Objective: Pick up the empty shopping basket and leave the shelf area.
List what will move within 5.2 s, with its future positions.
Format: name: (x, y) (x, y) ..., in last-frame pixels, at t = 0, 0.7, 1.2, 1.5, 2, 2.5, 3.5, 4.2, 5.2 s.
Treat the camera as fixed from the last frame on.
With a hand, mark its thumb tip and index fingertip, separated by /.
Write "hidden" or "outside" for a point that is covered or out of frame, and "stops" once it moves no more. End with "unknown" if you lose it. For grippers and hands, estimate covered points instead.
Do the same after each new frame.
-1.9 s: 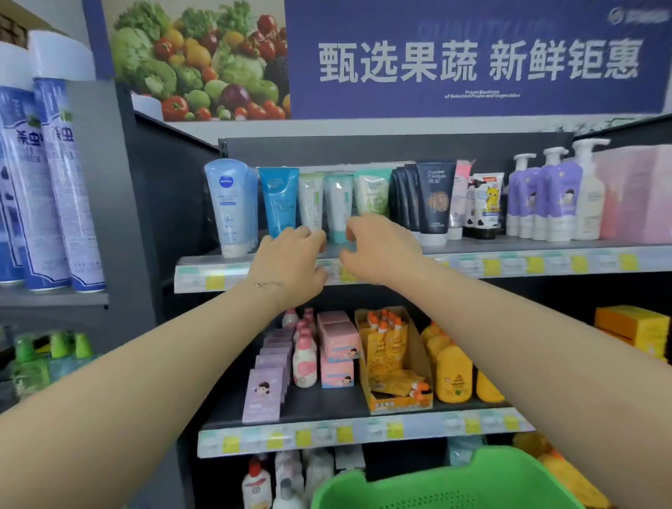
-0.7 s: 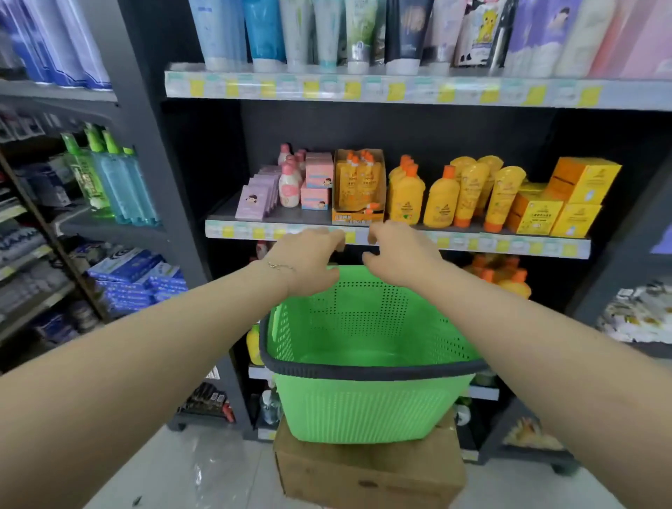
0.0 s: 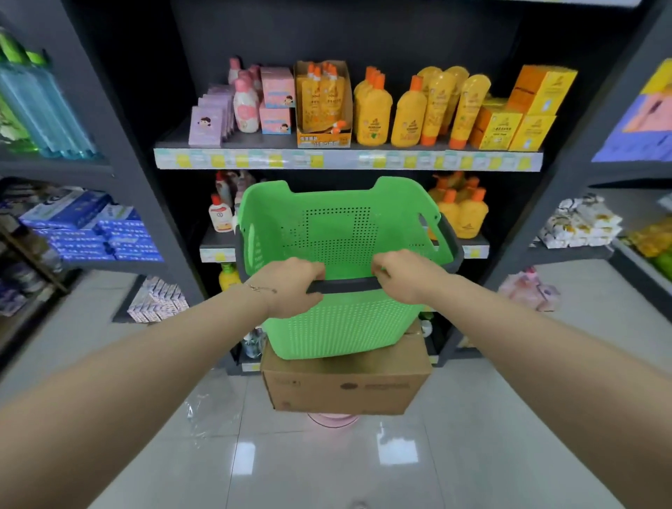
green plastic shopping basket: (344, 271) (345, 270) (356, 262) (356, 253) (355, 256) (286, 290) outside outside hidden
left hand: (322, 289)/(320, 281) (315, 258)/(316, 251) (319, 199)/(308, 197) (311, 174)/(302, 177) (293, 164)/(290, 169) (171, 194)/(168, 201) outside unknown
right hand: (385, 269)/(378, 275) (377, 261)/(379, 236) (375, 195)/(386, 191) (372, 170)/(379, 168) (357, 156)/(365, 156) (258, 166)/(260, 166) outside outside unknown

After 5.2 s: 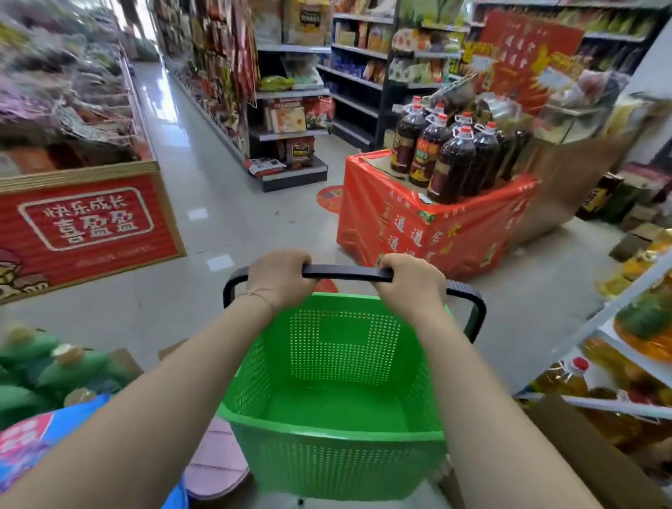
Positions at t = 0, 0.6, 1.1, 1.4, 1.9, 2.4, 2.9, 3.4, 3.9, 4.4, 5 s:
green plastic shopping basket: (338, 394) (314, 257) (322, 214) (311, 199) (275, 165) (253, 147) (246, 122) (229, 107) (211, 96) (205, 84) (200, 79)
left hand: (319, 268)/(301, 277) (281, 193)/(273, 200) (284, 163)/(277, 170) (274, 150)/(268, 155) (244, 129)/(240, 132) (228, 111)/(223, 115) (220, 93)/(217, 95) (208, 81)/(203, 81) (193, 71)/(188, 71) (185, 62)/(183, 61) (180, 59)/(179, 59)
right hand: (377, 271)/(383, 277) (326, 189)/(329, 188) (317, 156)/(321, 156) (303, 144)/(310, 143) (274, 125)/(278, 122) (252, 109)/(256, 108) (238, 91)/(244, 87) (226, 80)/(230, 76) (210, 72)/(214, 69) (202, 63)/(206, 60) (196, 58)/(199, 57)

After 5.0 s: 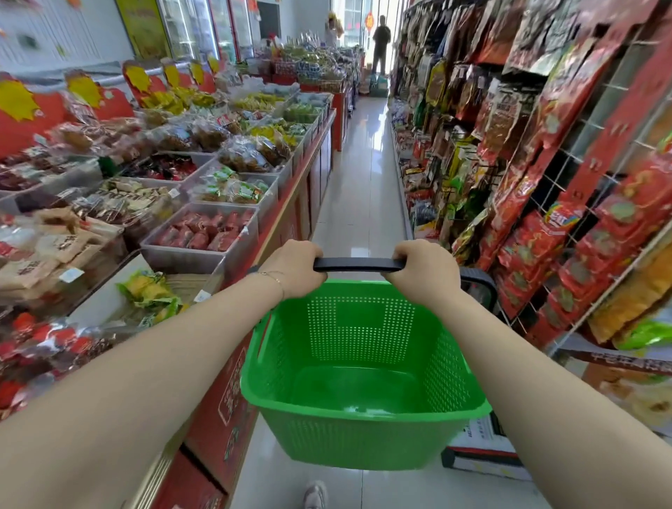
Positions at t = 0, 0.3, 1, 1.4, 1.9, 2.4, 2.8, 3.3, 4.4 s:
green plastic shopping basket: (360, 376) (350, 293) (353, 214) (364, 194) (363, 187) (357, 191) (361, 188) (365, 191) (360, 216)
left hand: (323, 268)/(317, 270) (325, 212)/(320, 213) (336, 170)/(332, 167) (348, 166)/(344, 163) (349, 172)/(346, 169) (345, 186)/(343, 185) (349, 183)/(348, 182) (353, 190)/(351, 189) (348, 216)/(348, 217)
right hand: (385, 268)/(397, 269) (372, 211)/(382, 210) (376, 170)/(376, 169) (382, 164)/(381, 162) (375, 173)/(377, 171) (372, 187)/(373, 186) (372, 185)/(374, 182) (374, 192)/(376, 191) (371, 218)/(371, 218)

